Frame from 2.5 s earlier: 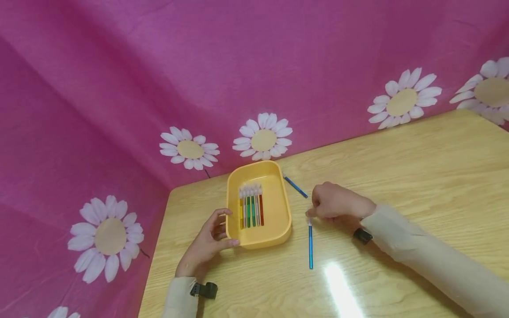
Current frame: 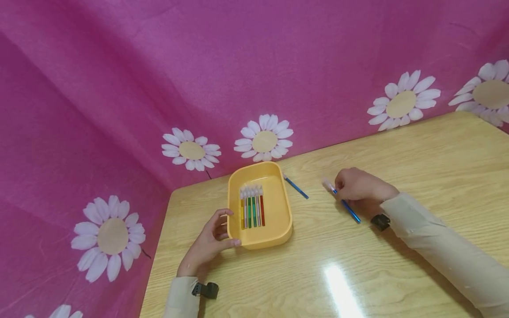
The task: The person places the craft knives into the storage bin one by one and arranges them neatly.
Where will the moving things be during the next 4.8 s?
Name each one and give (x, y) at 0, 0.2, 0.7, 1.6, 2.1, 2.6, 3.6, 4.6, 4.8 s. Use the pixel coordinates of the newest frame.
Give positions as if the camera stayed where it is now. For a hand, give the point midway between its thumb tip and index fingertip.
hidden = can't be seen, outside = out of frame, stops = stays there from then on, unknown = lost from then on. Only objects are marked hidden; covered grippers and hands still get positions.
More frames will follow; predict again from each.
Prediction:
blue craft knife with clear cap: (343, 202) (340, 198) (337, 193) (330, 189) (327, 188) (316, 187) (260, 186) (267, 202) (269, 204)
right hand: (340, 196) (338, 194) (336, 189) (328, 186) (325, 185) (315, 182) (263, 181) (261, 188) (262, 190)

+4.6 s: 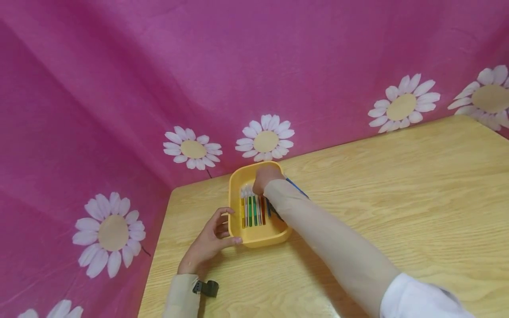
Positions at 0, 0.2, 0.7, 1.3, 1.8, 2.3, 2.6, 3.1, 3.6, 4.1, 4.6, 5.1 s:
blue craft knife with clear cap: (296, 186) (296, 186) (296, 186) (296, 186) (296, 186) (296, 186) (296, 186) (296, 188) (299, 189) (297, 183) (294, 176) (269, 180)
right hand: (262, 188) (263, 189) (266, 193) (259, 186) (289, 167) (303, 179) (298, 183) (290, 178) (296, 180) (297, 176) (295, 170) (272, 174)

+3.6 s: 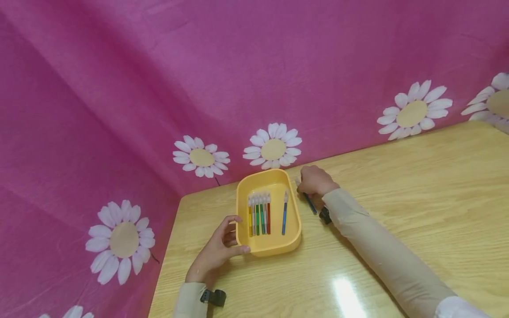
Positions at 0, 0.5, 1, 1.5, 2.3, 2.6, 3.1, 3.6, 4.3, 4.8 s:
blue craft knife with clear cap: (307, 197) (305, 191) (302, 184) (276, 188) (270, 210) (274, 214) stops
right hand: (304, 187) (305, 183) (303, 177) (279, 181) (268, 194) stops

